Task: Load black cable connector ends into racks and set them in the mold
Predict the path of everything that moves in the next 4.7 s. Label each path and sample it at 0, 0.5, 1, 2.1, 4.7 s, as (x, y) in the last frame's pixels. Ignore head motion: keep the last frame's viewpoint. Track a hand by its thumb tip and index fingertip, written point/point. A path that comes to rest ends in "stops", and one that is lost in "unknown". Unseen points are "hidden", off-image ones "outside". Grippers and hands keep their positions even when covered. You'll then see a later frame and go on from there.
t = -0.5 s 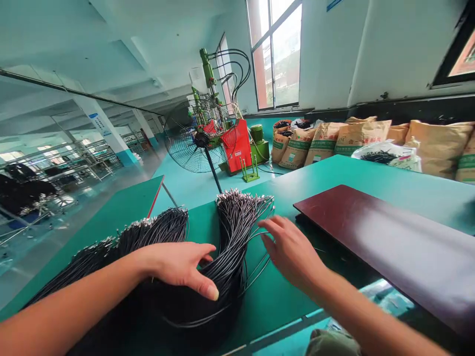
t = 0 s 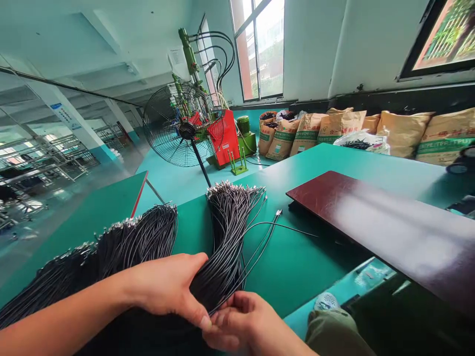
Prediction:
large bundle of black cables: (204, 289) (153, 288) (148, 289) (95, 278) (138, 125)
left hand: (209, 330)/(209, 279) (185, 281)/(192, 280) (181, 272)/(200, 273) (188, 303)/(202, 273) (57, 114)/(92, 93)
right hand: (213, 322)/(221, 315) (199, 298)/(202, 284) (190, 244)/(203, 266) (167, 169)/(167, 171) unknown

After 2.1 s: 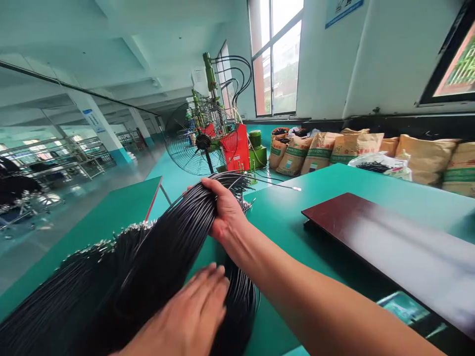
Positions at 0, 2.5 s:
large bundle of black cables: (152, 272) (204, 151)
left hand: (213, 308)/(225, 280) (126, 131)/(155, 116)

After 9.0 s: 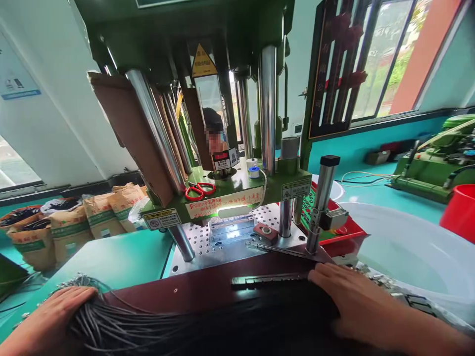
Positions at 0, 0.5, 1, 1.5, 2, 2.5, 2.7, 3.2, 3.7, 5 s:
large bundle of black cables: (215, 328) (246, 314) (235, 309) (225, 325) (222, 321) (220, 321) (221, 323) (220, 324) (219, 329) (230, 306)
right hand: (349, 322)/(318, 298) (297, 274)/(283, 271) (274, 300)/(255, 277) (277, 303)/(261, 275) (242, 279)/(243, 284) (236, 283)/(239, 280) (234, 282)/(236, 283) (237, 292)/(237, 289) (238, 311)/(239, 296) (330, 264)/(309, 255)

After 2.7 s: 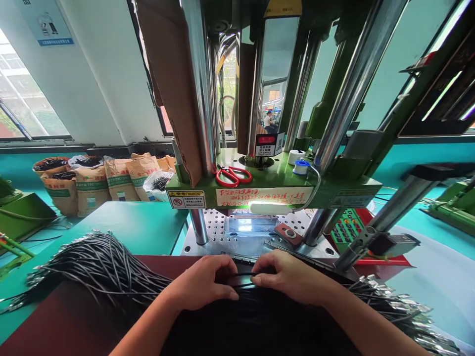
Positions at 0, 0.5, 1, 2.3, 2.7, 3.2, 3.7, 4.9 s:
large bundle of black cables: (237, 319) (237, 320) (235, 325) (257, 310) (261, 312) (211, 285) stops
small bunch of black cables: hidden hidden hidden (295, 278) (307, 281) (327, 291) (326, 317) (259, 261)
metal connector rack bar: (247, 260) (247, 260) (247, 260) (247, 260) (247, 260) (247, 260) (247, 260) (278, 242)
left hand: (239, 301)/(235, 283) (236, 282)/(240, 274) (241, 304)/(236, 291) (234, 277)/(229, 280) (236, 277)/(229, 285) (232, 304)/(233, 293) unknown
right hand: (255, 279)/(254, 280) (256, 290)/(255, 286) (257, 312)/(257, 294) (381, 292)/(349, 272) (401, 300)/(373, 287) (456, 304)/(424, 295) (341, 302)/(295, 283) (279, 231)/(265, 231)

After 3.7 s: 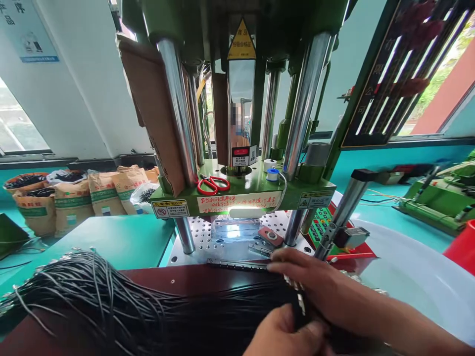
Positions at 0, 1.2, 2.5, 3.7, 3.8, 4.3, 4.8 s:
small bunch of black cables: (298, 309) (241, 264) (240, 269) (241, 270) (239, 267) (242, 261) (243, 263)
metal connector rack bar: (239, 265) (261, 237) (261, 238) (255, 236) (254, 236) (257, 240) (254, 241)
right hand: (311, 293)/(272, 280) (259, 234)/(248, 235) (260, 239)/(252, 240) (259, 242)/(252, 248) (259, 242)/(251, 247) (258, 245)/(249, 248) (257, 247)/(247, 250)

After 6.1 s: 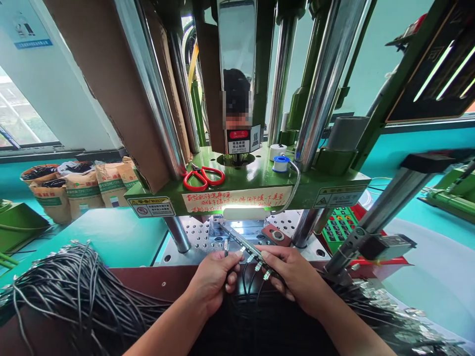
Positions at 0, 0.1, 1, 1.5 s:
left hand: (246, 251)/(241, 261) (245, 251)/(241, 261) (236, 247)/(229, 256) (238, 253)/(232, 259)

